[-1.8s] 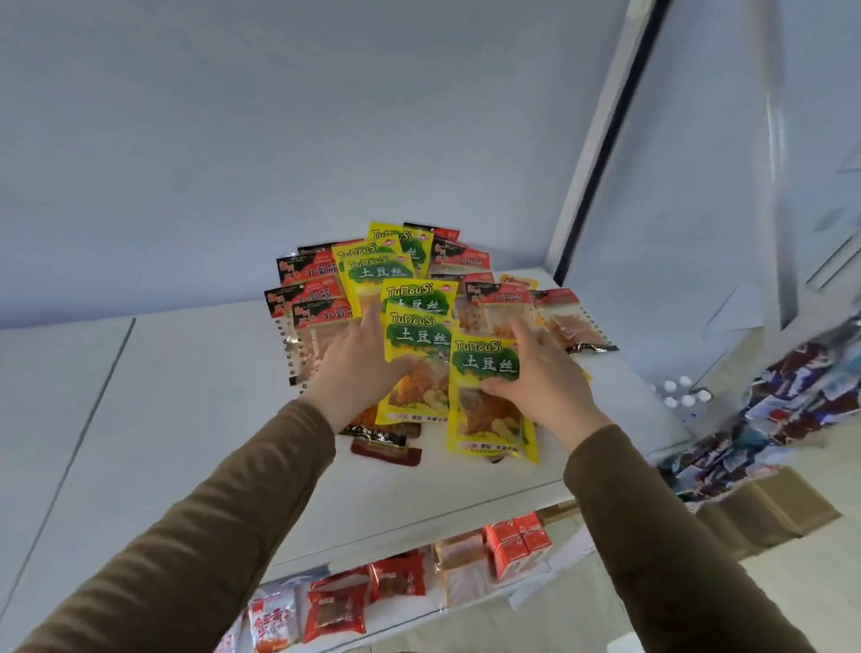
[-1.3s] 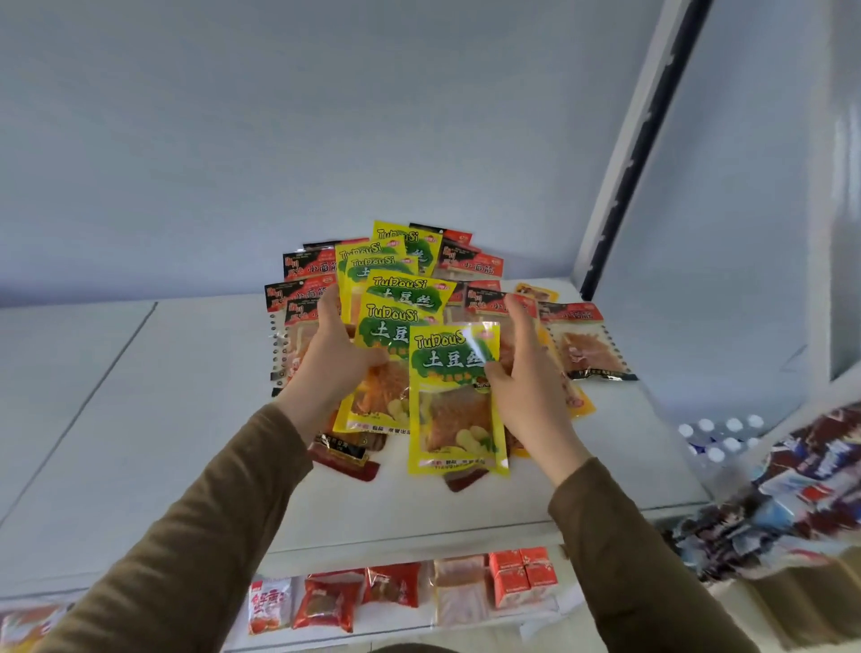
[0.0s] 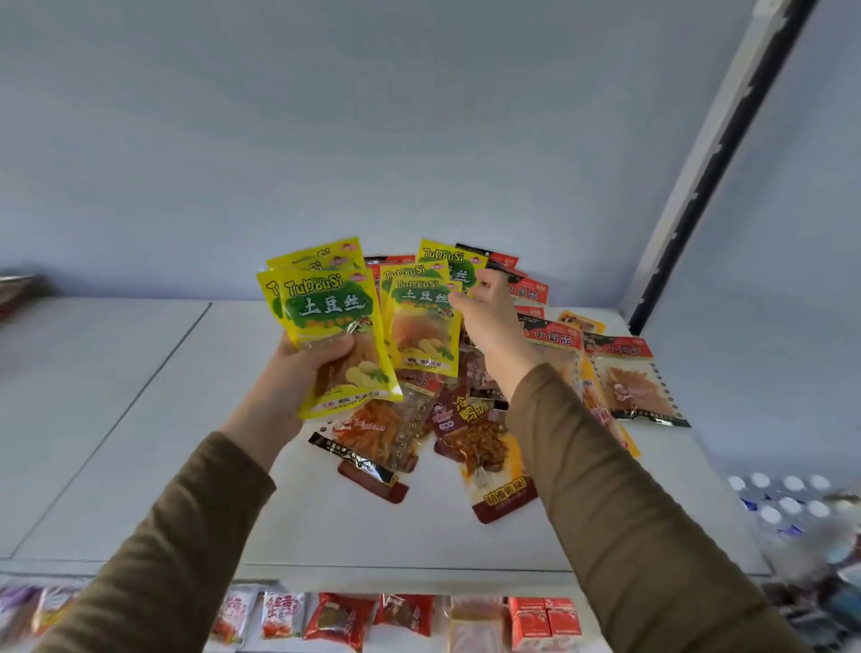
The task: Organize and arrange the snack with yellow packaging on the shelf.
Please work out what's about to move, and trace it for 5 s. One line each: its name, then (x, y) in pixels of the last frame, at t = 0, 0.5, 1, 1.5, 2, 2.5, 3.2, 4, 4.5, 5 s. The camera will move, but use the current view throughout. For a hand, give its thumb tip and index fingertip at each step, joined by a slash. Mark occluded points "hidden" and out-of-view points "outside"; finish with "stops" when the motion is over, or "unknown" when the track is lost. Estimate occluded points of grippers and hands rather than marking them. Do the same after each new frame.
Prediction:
bunch of yellow potato snack packets: (331, 333) (353, 344) (352, 343) (351, 333) (367, 334) (355, 338) (340, 323) (254, 318) (128, 358) (61, 354)
pair of yellow potato snack packets: (422, 319) (415, 309) (417, 310) (418, 260) hidden hidden hidden hidden hidden hidden
yellow potato snack packet: (455, 267) (455, 267) (455, 267) (455, 267) (455, 267) (420, 289) (340, 301) hidden hidden hidden
left hand: (355, 345)/(356, 326) (372, 348)/(361, 328) (367, 348)/(357, 330) (345, 325)/(359, 325) (384, 326)/(391, 331) (364, 333)/(372, 339) (336, 332)/(350, 326) (249, 327)/(265, 312) (28, 338)/(75, 341) outside
right hand: (452, 292)/(480, 271) (415, 298)/(439, 259) (404, 297)/(445, 273) (431, 259)/(425, 249) (367, 290)/(399, 277) (406, 306)/(458, 268) (380, 308)/(362, 271) (248, 291)/(304, 282) (15, 349)/(87, 342) outside/(26, 323)

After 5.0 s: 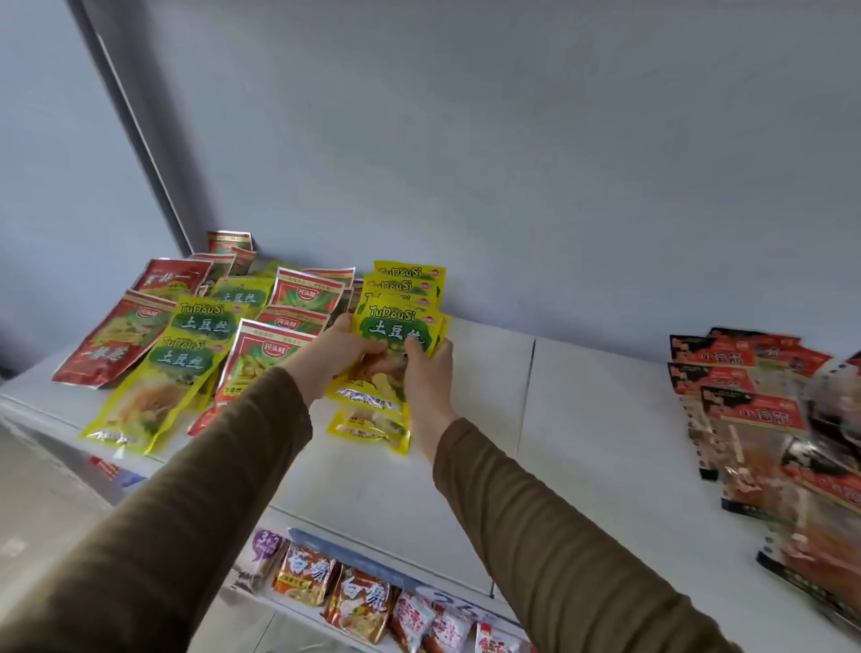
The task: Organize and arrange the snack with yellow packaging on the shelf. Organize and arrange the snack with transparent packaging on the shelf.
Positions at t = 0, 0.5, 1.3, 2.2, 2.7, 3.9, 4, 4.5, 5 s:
bunch of yellow potato snack packets: (386, 357) (380, 357) (380, 365) (379, 341) stops
bunch of clear packets with red tops: (767, 438) (767, 438) (767, 438) (767, 438) (767, 438) (749, 413) (751, 408) (747, 402) (706, 400)
left hand: (385, 348)/(370, 330) (376, 351)/(360, 307) (359, 365)/(341, 289) (489, 424)/(507, 367) (739, 548)/(746, 467) (749, 400)/(667, 352) (756, 403)/(682, 375) (761, 423)/(728, 384) (732, 416)/(702, 390)
right hand: (407, 335)/(417, 336) (393, 344)/(425, 322) (377, 354)/(420, 333) (541, 454)/(559, 415) (834, 595)/(836, 534) (741, 473)/(770, 412) (740, 464)/(776, 400) (766, 447)/(798, 372) (741, 376)/(802, 351)

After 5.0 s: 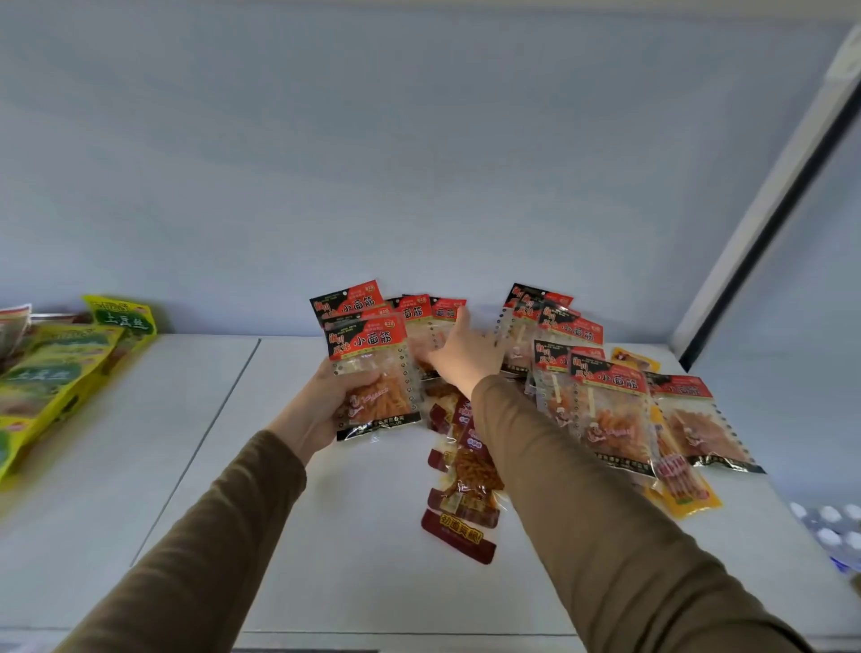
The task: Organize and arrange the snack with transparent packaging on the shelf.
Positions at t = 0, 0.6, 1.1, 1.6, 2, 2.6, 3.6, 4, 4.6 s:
bunch of clear packets with red tops: (370, 366) (339, 377) (194, 406) (78, 414) (57, 432) (251, 367) stops
bunch of clear packets with red tops: (585, 380) (585, 380) (585, 380) (585, 380) (585, 380) (585, 380) (585, 380) (564, 367) (560, 355)
left hand: (386, 375)/(375, 357) (341, 406)/(342, 367) (222, 422)/(208, 388) (114, 424)/(98, 393) (113, 425)/(82, 376) (190, 373)/(158, 316) (560, 411)/(543, 343) (561, 378)/(518, 328) (584, 365)/(572, 352)
right hand: (411, 336)/(467, 304) (411, 316)/(412, 299) (252, 342)/(252, 348) (132, 387)/(163, 362) (128, 382)/(169, 345) (238, 375)/(240, 339) (622, 413)/(639, 371) (582, 397)/(622, 356) (566, 369)/(615, 331)

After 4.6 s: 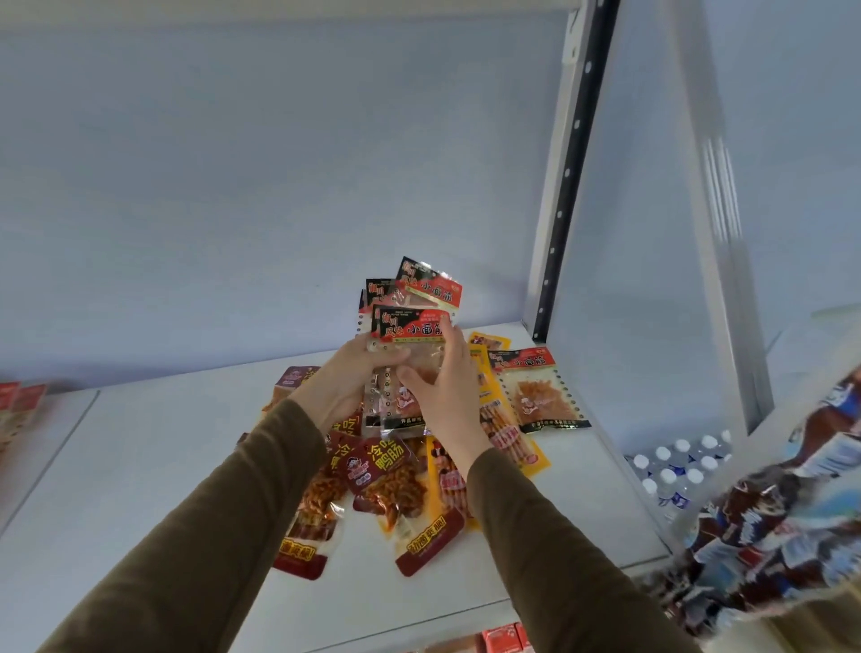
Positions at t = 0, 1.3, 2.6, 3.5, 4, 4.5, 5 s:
bunch of clear packets with red tops: (406, 350) (274, 377) (364, 381) (312, 377) (218, 410) (33, 476) (13, 493)
clear packet with red top: (538, 390) (538, 390) (531, 376) (329, 419) hidden hidden hidden
left hand: (414, 357)/(410, 345) (282, 383)/(275, 360) (371, 402)/(369, 373) (269, 341)/(307, 350) (216, 402)/(205, 380) (27, 460)/(42, 449) (14, 480)/outside
right hand: (399, 364)/(444, 319) (373, 317)/(397, 277) (547, 374)/(571, 341) (312, 387)/(330, 361) (188, 413)/(267, 355) (21, 474)/(83, 427) outside/(32, 446)

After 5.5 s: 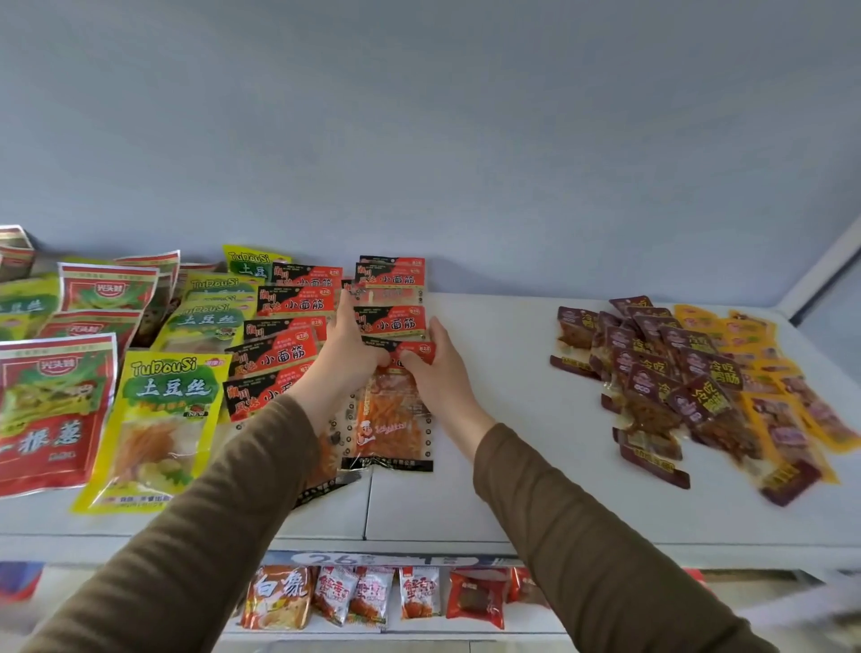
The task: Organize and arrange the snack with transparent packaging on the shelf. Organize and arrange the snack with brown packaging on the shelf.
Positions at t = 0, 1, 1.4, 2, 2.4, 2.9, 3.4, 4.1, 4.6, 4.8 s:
bunch of brown snack packets: (639, 388) (639, 388) (639, 388) (644, 394) (659, 396) (629, 383) (651, 381) (673, 367) (675, 365) (660, 361)
bunch of brown snack packets: (706, 393) (706, 393) (706, 393) (704, 384) (724, 377) stops
left hand: (385, 359)/(350, 283) (571, 379)/(569, 328) (666, 403)/(638, 351) (652, 378)/(624, 340) (589, 335)/(539, 312) (582, 343)/(561, 333) (612, 341)/(588, 322) (617, 342)/(601, 320) (601, 327)/(582, 321) (588, 320)/(554, 304)
right hand: (402, 344)/(429, 314) (592, 371)/(591, 342) (723, 399)/(709, 368) (684, 382)/(667, 349) (683, 378)/(677, 333) (607, 380)/(632, 328) (596, 390)/(615, 320) (604, 369)/(638, 298) (611, 360)/(637, 315) (597, 353)/(607, 320)

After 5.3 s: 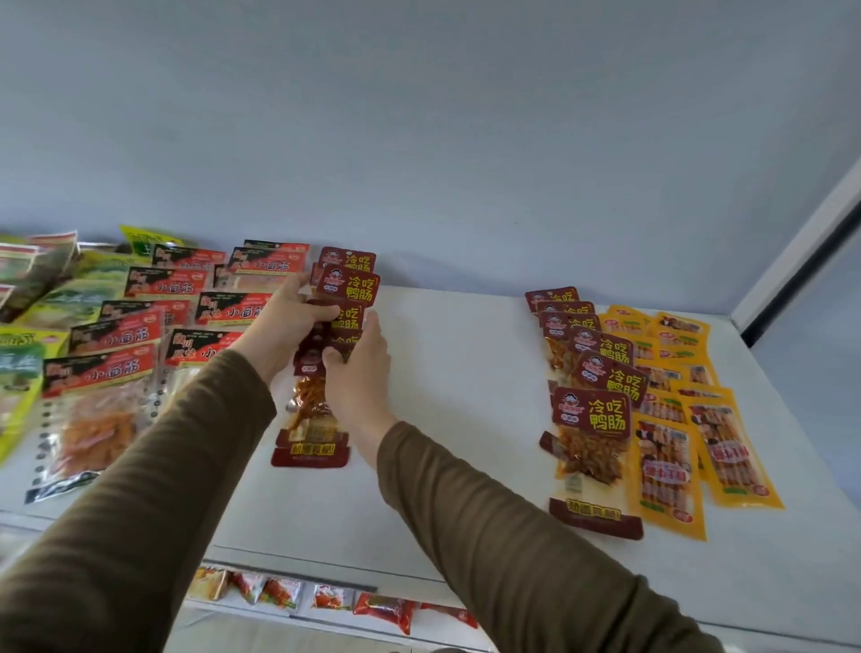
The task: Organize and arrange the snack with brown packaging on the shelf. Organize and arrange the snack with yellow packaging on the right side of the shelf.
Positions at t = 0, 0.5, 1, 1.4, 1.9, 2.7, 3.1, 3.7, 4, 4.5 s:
bunch of brown snack packets: (327, 357) (323, 375) (358, 363) stops
bunch of brown snack packets: (589, 400) (589, 400) (589, 400) (589, 400) (592, 388) (594, 363) (460, 355) (408, 376) (461, 388) (461, 388)
left hand: (341, 306)/(321, 278) (364, 332)/(370, 300) (413, 325)/(407, 295) (559, 317)/(529, 288) (569, 316)/(551, 265) (567, 334)/(538, 292) (447, 310)/(418, 285) (411, 329)/(374, 278) (473, 303)/(453, 258) (648, 335)/(597, 288)
right hand: (326, 343)/(362, 305) (306, 427)/(336, 371) (396, 401)/(419, 349) (566, 435)/(615, 368) (566, 424)/(613, 368) (554, 375)/(635, 313) (438, 359)/(490, 314) (380, 372)/(434, 332) (491, 366)/(515, 318) (646, 432)/(665, 388)

